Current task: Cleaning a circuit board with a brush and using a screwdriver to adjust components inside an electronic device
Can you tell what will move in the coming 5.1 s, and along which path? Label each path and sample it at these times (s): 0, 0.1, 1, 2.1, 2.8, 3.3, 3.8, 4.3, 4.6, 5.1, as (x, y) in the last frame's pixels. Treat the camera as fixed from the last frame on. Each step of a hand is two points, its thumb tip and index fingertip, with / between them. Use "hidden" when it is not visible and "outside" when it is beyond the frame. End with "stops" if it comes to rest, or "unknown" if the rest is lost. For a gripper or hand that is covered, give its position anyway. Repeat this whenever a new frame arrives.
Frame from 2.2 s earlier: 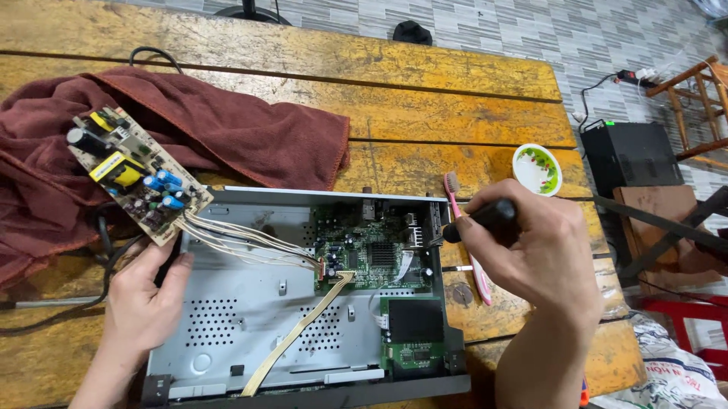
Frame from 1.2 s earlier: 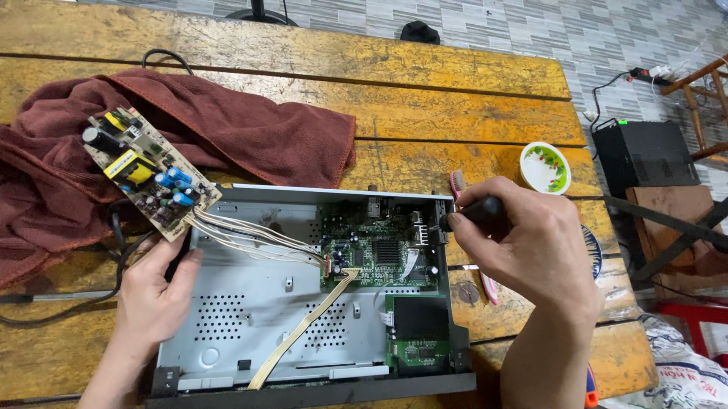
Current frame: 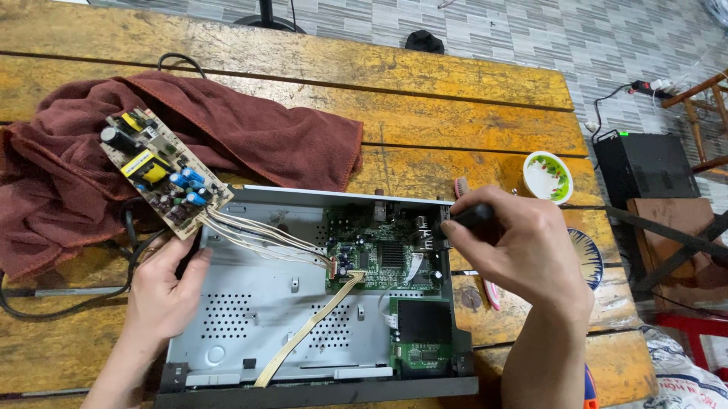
black-handled screwdriver: (464, 223) (467, 220) (448, 227) (456, 218) (467, 213) (428, 253) (389, 238) (391, 256) (386, 262) (355, 247)
left hand: (204, 254)/(205, 234) (203, 254)/(200, 258) (205, 253)/(203, 249) (201, 253)/(203, 236) (202, 253)/(201, 234) (203, 251)/(204, 232) (206, 253)/(208, 243) (207, 253)/(207, 247) (205, 254)/(208, 244) (206, 253)/(205, 255)
right hand: (447, 226)/(456, 217) (454, 222)/(457, 212) (428, 236)/(435, 225) (447, 219)/(448, 207) (468, 216)/(463, 203) (417, 256)/(415, 250) (391, 250)/(380, 231) (385, 266)/(382, 249) (371, 273)/(384, 252) (330, 267)/(351, 245)

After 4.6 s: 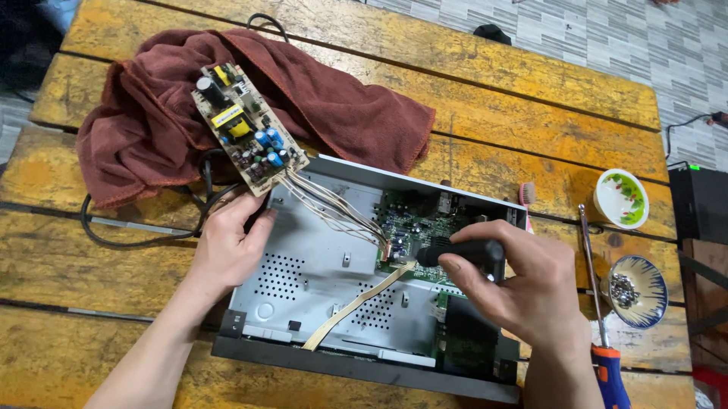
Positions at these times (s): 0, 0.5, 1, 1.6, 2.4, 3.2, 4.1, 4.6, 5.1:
black-handled screwdriver: (458, 253) (431, 233) (443, 219) (452, 225) (456, 212) (457, 204) (561, 234) (530, 224) (535, 202)
left hand: (268, 215)/(270, 206) (269, 214)/(266, 217) (268, 212)/(269, 212) (268, 212)/(263, 220) (268, 213)/(266, 215) (267, 213)/(267, 211) (266, 212)/(268, 193) stops
right hand: (442, 261)/(456, 243) (402, 247)/(426, 230) (430, 229)/(439, 206) (445, 235)/(449, 215) (449, 222)/(450, 207) (450, 208)/(447, 194) (557, 241)/(552, 220) (523, 232)/(516, 209) (534, 211)/(517, 199)

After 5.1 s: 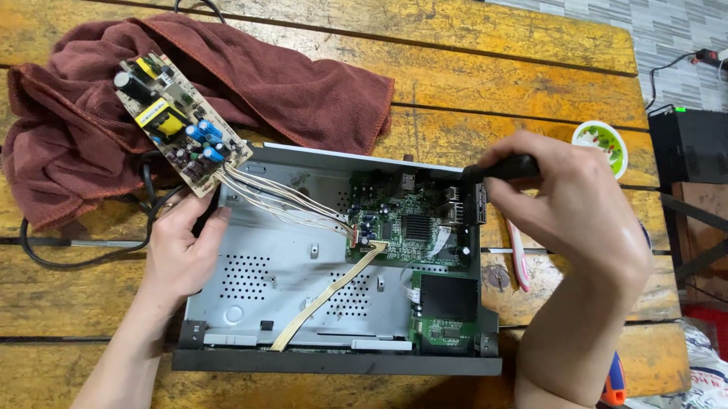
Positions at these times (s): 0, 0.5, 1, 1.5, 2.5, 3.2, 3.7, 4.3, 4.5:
black-handled screwdriver: (496, 170) (506, 163) (572, 167) (583, 178) (596, 238) (549, 248) (520, 229) (529, 224) (524, 185)
beige power supply circuit board: (180, 123) (179, 123) (175, 122) (167, 127) (157, 129) (173, 128) (177, 127) stops
open metal device chassis: (340, 261) (338, 261) (337, 262) (305, 261) (302, 271) (324, 274) (336, 264) (339, 260) (346, 262)
left hand: (222, 211)/(223, 193) (220, 212)/(223, 194) (218, 212)/(218, 183) (205, 209)/(207, 192) (202, 213)/(193, 184) (220, 208)/(217, 183) (224, 209)/(230, 180) (217, 221)/(230, 197) (230, 217)/(230, 182)
right hand: (496, 181)/(478, 169) (511, 171)/(494, 155) (551, 158)/(564, 160) (547, 182)/(561, 190) (579, 243)/(581, 229) (532, 261)/(537, 242) (507, 237)/(506, 228) (519, 227)/(519, 207) (564, 187)/(547, 187)

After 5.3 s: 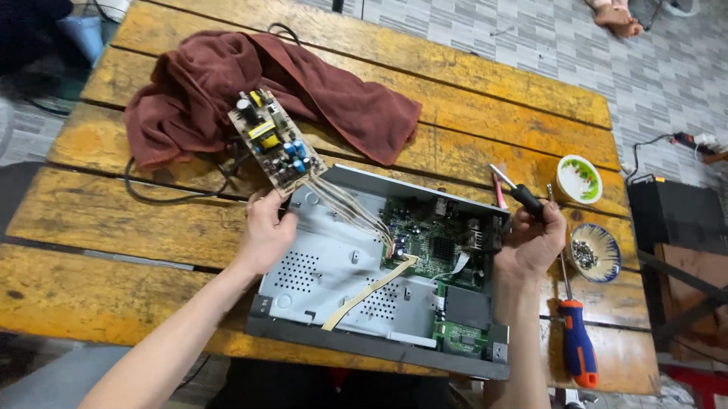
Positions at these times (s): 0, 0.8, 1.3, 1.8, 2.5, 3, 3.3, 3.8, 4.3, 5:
black-handled screwdriver: (522, 197) (453, 228) (469, 226) (472, 228) (474, 228) (471, 229) (468, 232) (460, 228) (459, 225) (462, 221)
beige power supply circuit board: (275, 140) (281, 140) (273, 136) (286, 149) (290, 157) (291, 161) (300, 170) (306, 173) (308, 175) (305, 180)
left hand: (285, 218)/(301, 188) (262, 131)/(283, 131) (267, 153)/(274, 144) (288, 170)/(294, 156) (292, 178)/(295, 162) (285, 190)/(289, 172) (298, 198)/(300, 174) (304, 197)/(306, 182) (301, 197)/(307, 180) (299, 196)/(303, 159)
right hand: (553, 203)/(545, 207) (433, 233)/(436, 223) (449, 227)/(456, 220) (463, 231)/(466, 220) (461, 233)/(458, 223) (455, 232)/(450, 223) (454, 232)/(451, 225) (453, 230)/(452, 217) (448, 226)/(447, 217) (454, 221)/(459, 211)

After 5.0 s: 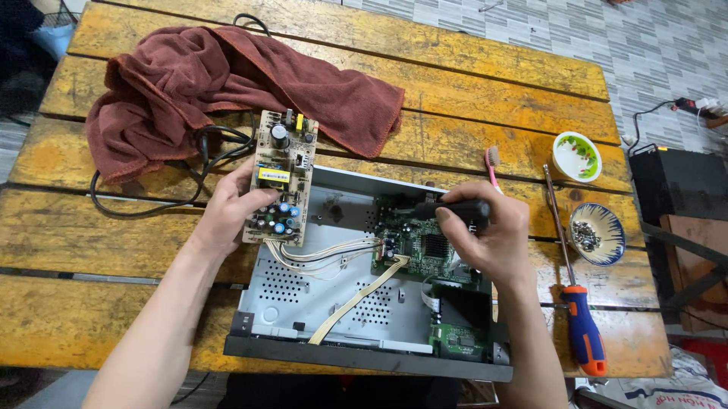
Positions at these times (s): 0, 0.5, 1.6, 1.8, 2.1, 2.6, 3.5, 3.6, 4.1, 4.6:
black-handled screwdriver: (448, 210) (461, 201) (449, 173) (457, 171) (438, 178) (436, 183) (430, 175) (425, 178) (451, 185) (448, 191)
left hand: (275, 195)/(278, 156) (284, 198)/(275, 144) (252, 162)/(252, 121) (246, 161)/(248, 120) (250, 166)/(243, 125) (273, 176)/(246, 123) stops
right hand: (440, 211)/(444, 199) (450, 201)/(458, 185) (439, 178)/(434, 157) (446, 182)/(439, 161) (426, 190)/(420, 169) (426, 196)/(420, 176) (419, 187)/(416, 167) (416, 188)/(409, 173) (432, 196)/(428, 185) (435, 203)/(421, 184)

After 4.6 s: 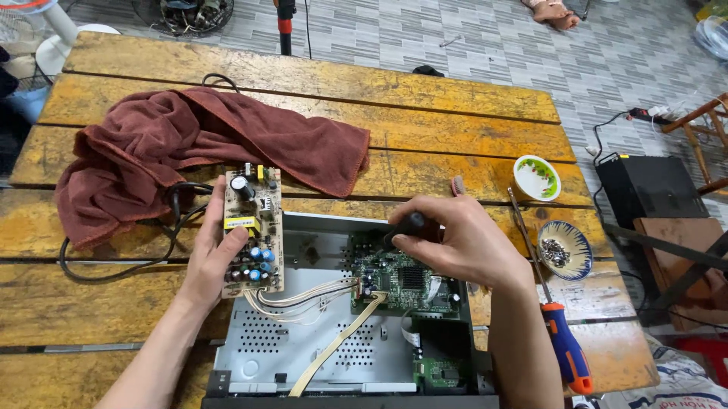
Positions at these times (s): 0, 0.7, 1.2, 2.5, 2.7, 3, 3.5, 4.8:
black-handled screwdriver: (411, 226) (409, 222) (419, 236) (486, 248) (472, 257) (466, 260) (463, 272) (463, 264)
right hand: (400, 239)/(385, 221) (389, 237)/(400, 227) (404, 250)/(402, 237) (476, 236)/(480, 240) (455, 243)/(474, 248) (445, 246)/(461, 254) (446, 255)/(456, 265) (445, 249)/(456, 255)

